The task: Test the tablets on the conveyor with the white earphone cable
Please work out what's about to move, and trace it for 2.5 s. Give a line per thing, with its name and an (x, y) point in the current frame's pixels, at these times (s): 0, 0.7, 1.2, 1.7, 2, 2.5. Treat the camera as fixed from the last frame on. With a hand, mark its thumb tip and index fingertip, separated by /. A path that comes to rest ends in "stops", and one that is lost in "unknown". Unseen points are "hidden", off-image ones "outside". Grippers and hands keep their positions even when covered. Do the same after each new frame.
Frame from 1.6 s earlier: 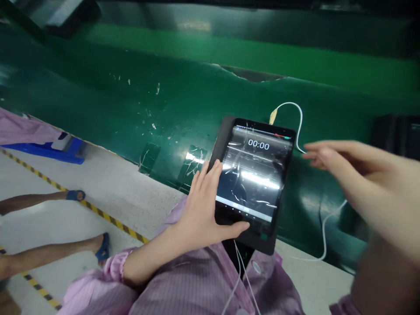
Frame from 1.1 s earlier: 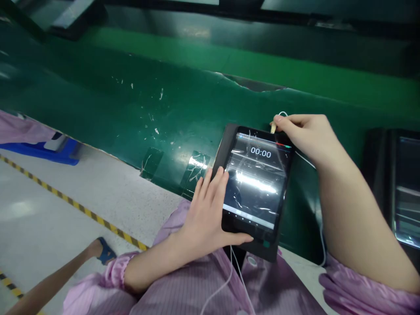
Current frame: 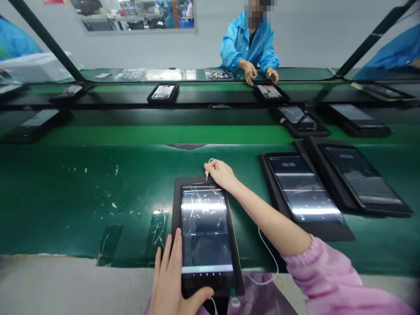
white earphone cable: (268, 247) (321, 245) (320, 242) (279, 269) (267, 211) (254, 201)
black tablet on beige-edged pad: (205, 234) (222, 160) (236, 121) stops
black tablet on dark pad: (303, 192) (303, 192) (303, 192) (229, 222) (224, 219) (225, 215)
left hand: (196, 275)/(178, 232) (215, 190)/(203, 153) (259, 160)/(245, 139) (224, 268)/(198, 205) (229, 267)/(191, 211) (231, 266)/(195, 212)
right hand: (202, 165)/(207, 172) (378, 232)/(364, 243) (356, 218)/(340, 232) (276, 228)/(283, 245) (217, 148)/(223, 158) (201, 153)/(212, 162)

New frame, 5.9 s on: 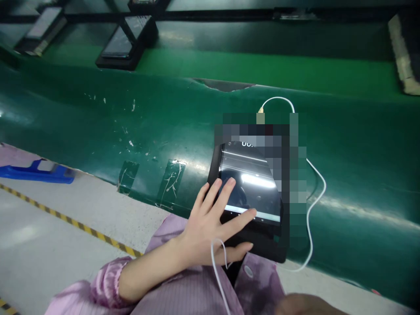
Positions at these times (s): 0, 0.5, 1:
white earphone cable: (323, 191) (321, 202) (319, 216)
left hand: (248, 237)/(253, 210) (243, 237)/(251, 210) (247, 232)/(236, 187)

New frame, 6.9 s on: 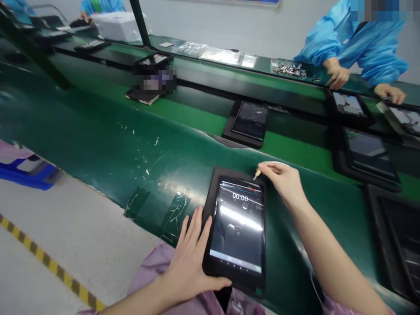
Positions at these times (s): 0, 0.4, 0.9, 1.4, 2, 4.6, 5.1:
white earphone cable: (312, 282) (303, 261) (298, 239) (297, 246) (308, 253) hidden (304, 242)
black tablet on dark pad: (237, 227) (237, 227) (237, 228) (238, 228) (240, 220) stops
left hand: (222, 278)/(210, 217) (224, 278)/(211, 216) (223, 275)/(210, 217) (225, 276)/(211, 217) (223, 262)/(228, 224) (225, 272)/(234, 244) (222, 283)/(239, 249)
right hand: (257, 164)/(259, 169) (243, 166)/(248, 174) (237, 170)/(249, 176) (237, 170)/(250, 179) outside unknown

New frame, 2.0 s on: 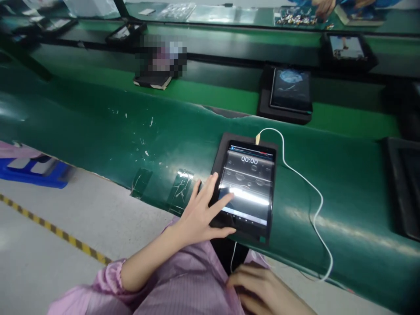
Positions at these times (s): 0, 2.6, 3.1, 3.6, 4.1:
white earphone cable: (321, 201) hidden (314, 198) (314, 199) (315, 191)
left hand: (232, 227)/(233, 190) (234, 234)/(240, 209) (232, 244)/(246, 213) (229, 241)/(242, 201) (235, 233)/(233, 188)

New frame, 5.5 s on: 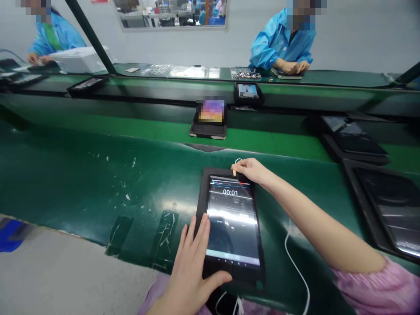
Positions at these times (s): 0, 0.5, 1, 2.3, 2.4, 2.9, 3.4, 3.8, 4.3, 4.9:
white earphone cable: (287, 247) (278, 238) outside (403, 236) (396, 234) (271, 177) (255, 170) (279, 180) (310, 237) (304, 231)
black tablet on dark pad: (230, 226) (234, 230) (281, 182) (314, 136) (314, 136) (314, 136) hidden hidden hidden hidden
tablet with colorful home screen on black pad: (209, 118) (209, 118) (209, 118) (243, 152) (240, 174) (217, 238) (207, 230) (214, 228) (216, 223) (219, 229)
left hand: (222, 267)/(207, 220) (218, 273)/(205, 220) (269, 222)/(258, 171) (230, 177)/(232, 174) (226, 204)/(229, 203) outside/(214, 282) outside/(196, 246) outside/(215, 254) (218, 257)/(214, 210) (214, 279)/(215, 235)
right hand: (226, 166)/(232, 174) (250, 141)/(249, 151) outside/(390, 225) (362, 210)/(340, 208) (353, 209)/(333, 210) (243, 173)/(247, 184) (233, 165)/(237, 176) (269, 180)/(269, 185) (287, 184)/(282, 186) (284, 184)/(287, 194)

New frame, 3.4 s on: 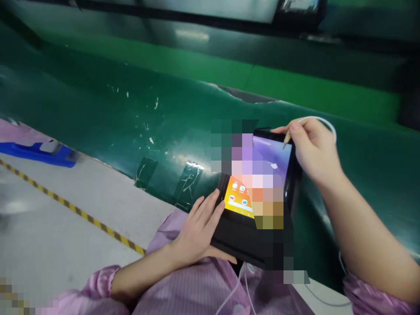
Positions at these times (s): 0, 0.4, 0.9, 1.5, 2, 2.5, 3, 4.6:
white earphone cable: (333, 131) (370, 152) (376, 227) (370, 220) (374, 256) outside outside outside
tablet with colorful home screen on black pad: (256, 192) (257, 192) (269, 188) (260, 194) (265, 196) (257, 186) (250, 175) (258, 172)
left hand: (238, 269)/(222, 202) (236, 272)/(241, 213) (246, 217)/(250, 172) (233, 230)/(243, 196) (231, 231)/(243, 199) (231, 228)/(243, 202) (227, 217)/(238, 189) (235, 173)/(247, 148)
right hand: (290, 122)/(288, 139) (353, 150)/(339, 157) (379, 160)/(359, 162) (375, 159)/(361, 174) outside outside outside outside

